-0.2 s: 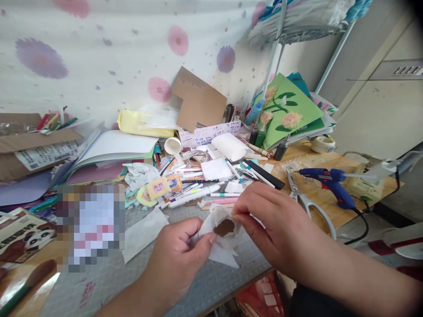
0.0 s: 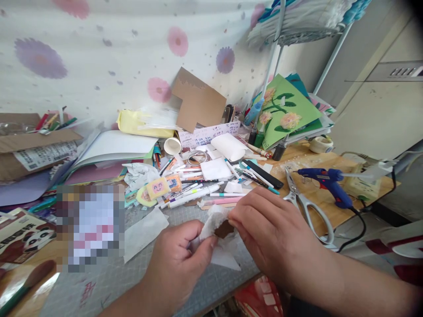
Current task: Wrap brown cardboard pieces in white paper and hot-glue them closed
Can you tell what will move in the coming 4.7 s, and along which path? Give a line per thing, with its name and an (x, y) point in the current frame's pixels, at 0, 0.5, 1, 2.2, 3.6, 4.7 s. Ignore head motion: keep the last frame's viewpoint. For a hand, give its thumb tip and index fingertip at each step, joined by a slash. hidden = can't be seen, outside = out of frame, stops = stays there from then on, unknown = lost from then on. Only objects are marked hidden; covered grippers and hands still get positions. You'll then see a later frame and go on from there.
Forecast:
brown cardboard piece wrapped in white paper: (222, 232) (227, 236) (232, 246) (226, 248) (224, 237) (205, 211)
left hand: (214, 237)/(205, 257) (217, 237)/(210, 255) (219, 247)/(199, 263) (216, 247)/(199, 259) (216, 233)/(214, 246) (200, 210)/(206, 215)
right hand: (237, 223)/(232, 228) (248, 202)/(240, 206) (226, 225)/(233, 231) (223, 241)/(229, 232) (240, 215)/(238, 220) (281, 212)/(278, 226)

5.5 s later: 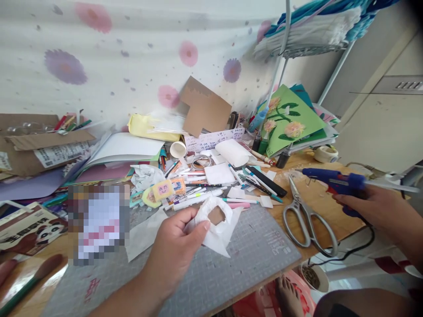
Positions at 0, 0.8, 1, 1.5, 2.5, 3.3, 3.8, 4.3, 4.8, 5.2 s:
brown cardboard piece wrapped in white paper: (217, 220) (208, 223) (207, 221) (209, 224) (216, 231) (213, 229) (214, 230) (214, 225) stops
blue hot glue gun: hidden (275, 245) (275, 248) (277, 252) (290, 241) (269, 246) (265, 250) (281, 248) (276, 252) (292, 243)
left hand: (210, 219)/(212, 220) (200, 227)/(203, 236) (199, 226)/(205, 233) (200, 228)/(204, 238) (209, 229)/(205, 239) (208, 230)/(202, 241) (212, 226)/(208, 237) (209, 223)/(206, 233) stops

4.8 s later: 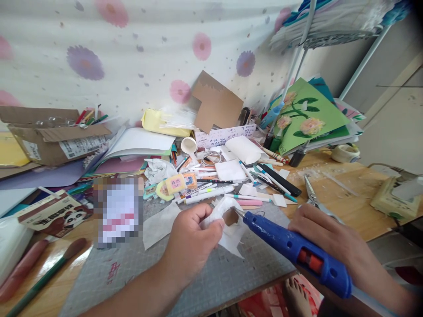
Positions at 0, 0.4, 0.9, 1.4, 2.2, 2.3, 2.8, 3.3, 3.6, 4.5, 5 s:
brown cardboard piece wrapped in white paper: (229, 221) (230, 219) (230, 221) (226, 216) (225, 214) (225, 213) (225, 214) (222, 208) stops
blue hot glue gun: (296, 250) (315, 242) (297, 245) (299, 248) (306, 258) (311, 253) (305, 249) (308, 248) (316, 248) (313, 248) (322, 258)
left hand: (222, 219)/(218, 230) (223, 216)/(221, 227) (224, 218)/(221, 227) (221, 214)/(220, 225) (219, 214)/(216, 225) (219, 213)/(218, 223) (218, 212)/(218, 221) (215, 207)/(219, 210) stops
right hand: (287, 249)/(291, 248) (291, 244)/(288, 243) (287, 254)/(282, 252) (288, 252)/(286, 254) (288, 255)/(285, 241) (290, 249)/(285, 240) (288, 252)/(286, 249) (288, 246)/(285, 242) (289, 243)/(285, 240) (292, 245)/(290, 249) (293, 251)/(288, 248)

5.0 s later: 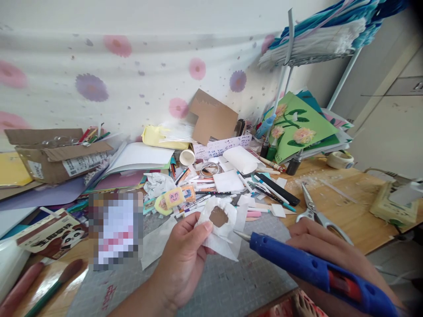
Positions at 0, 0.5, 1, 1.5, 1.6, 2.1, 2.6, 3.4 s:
blue hot glue gun: (320, 273) (309, 257) (321, 265) (296, 257) (296, 257) (317, 261) (304, 253) (324, 242)
right hand: (291, 266)/(286, 263) (281, 260)/(282, 264) (289, 263)/(284, 260) (281, 260)/(284, 269) (282, 258)/(290, 271) (290, 258)/(287, 263) (281, 258)/(289, 267) (292, 245)/(289, 243)

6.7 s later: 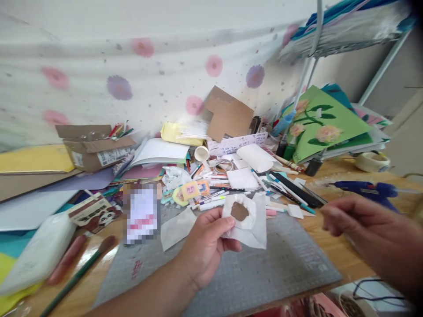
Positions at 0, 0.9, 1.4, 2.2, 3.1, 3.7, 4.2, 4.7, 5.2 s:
brown cardboard piece wrapped in white paper: (243, 217) (241, 219) (237, 218) (241, 219) (245, 226) (246, 225) (242, 223) (240, 220) (238, 216)
left hand: (236, 218)/(239, 220) (236, 218)/(242, 223) (234, 219)/(236, 226) (237, 221)/(240, 226) (242, 225)/(244, 233) (242, 225)/(246, 230) (240, 224)/(245, 226) (240, 222)/(242, 229) (236, 218)/(240, 222)

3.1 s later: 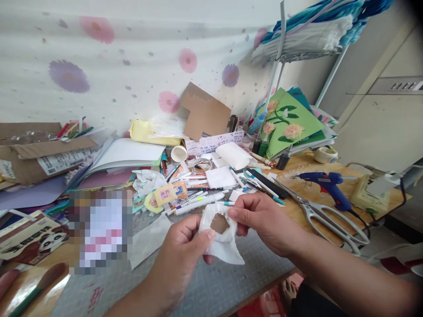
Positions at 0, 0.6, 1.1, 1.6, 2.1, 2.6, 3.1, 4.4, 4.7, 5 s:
brown cardboard piece wrapped in white paper: (220, 228) (221, 226) (217, 225) (215, 222) (213, 218) (215, 221) (224, 231) (223, 229) (215, 216) (217, 219)
left hand: (217, 227)/(220, 235) (218, 227)/(222, 232) (216, 226)/(221, 227) (215, 224)/(217, 231) (211, 220)/(216, 224) (215, 225)/(220, 225) (222, 233)/(221, 244) (221, 230)/(225, 237) (214, 221)/(219, 223) (221, 228)/(227, 223)
right hand: (227, 208)/(238, 222) (233, 212)/(238, 230) (224, 220)/(236, 231) (220, 230)/(233, 243) (231, 215)/(230, 228) (225, 221)/(233, 230) (230, 221)/(239, 225) (239, 199)/(234, 215) (229, 227)/(229, 235) (229, 225)/(232, 234)

